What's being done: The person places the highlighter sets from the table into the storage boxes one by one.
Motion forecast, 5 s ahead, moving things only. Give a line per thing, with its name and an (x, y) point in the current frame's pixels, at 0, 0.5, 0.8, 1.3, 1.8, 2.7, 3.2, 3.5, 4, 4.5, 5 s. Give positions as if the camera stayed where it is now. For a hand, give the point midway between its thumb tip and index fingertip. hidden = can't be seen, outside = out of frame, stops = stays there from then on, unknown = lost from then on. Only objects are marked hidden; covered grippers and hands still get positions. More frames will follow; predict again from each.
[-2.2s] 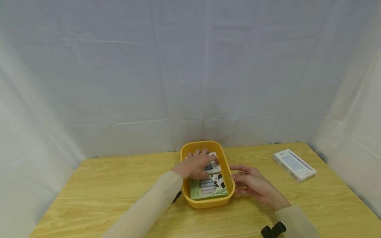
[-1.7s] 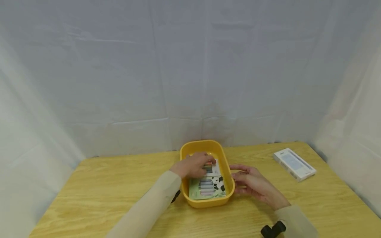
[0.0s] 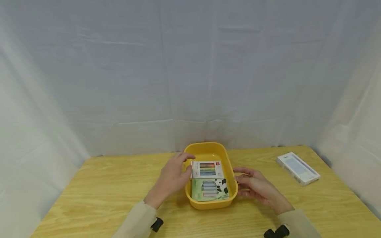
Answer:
left hand: (189, 160) (183, 164) (181, 168) (181, 172) stops
right hand: (227, 171) (227, 171) (227, 171) (227, 171) (227, 170) (227, 169) (231, 167) (234, 166) (239, 165) (248, 166) (256, 164)

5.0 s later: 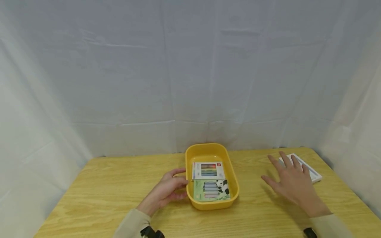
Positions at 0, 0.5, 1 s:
right hand: (258, 165) (265, 164) (271, 163)

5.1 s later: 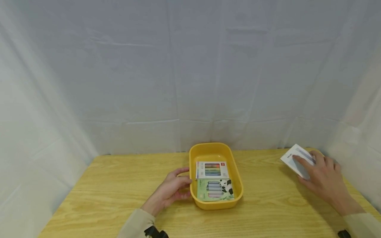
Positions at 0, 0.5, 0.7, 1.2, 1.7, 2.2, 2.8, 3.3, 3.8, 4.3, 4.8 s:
white box of pale blue highlighters: (303, 165) (302, 163) (302, 163) (300, 161) (297, 160) (291, 159) (288, 159) (285, 160) (280, 160) (274, 160) (268, 159)
right hand: (288, 165) (288, 165) (287, 165) (286, 163) (283, 162) (278, 162) (275, 162) (272, 163) (268, 163) (263, 162) (256, 162)

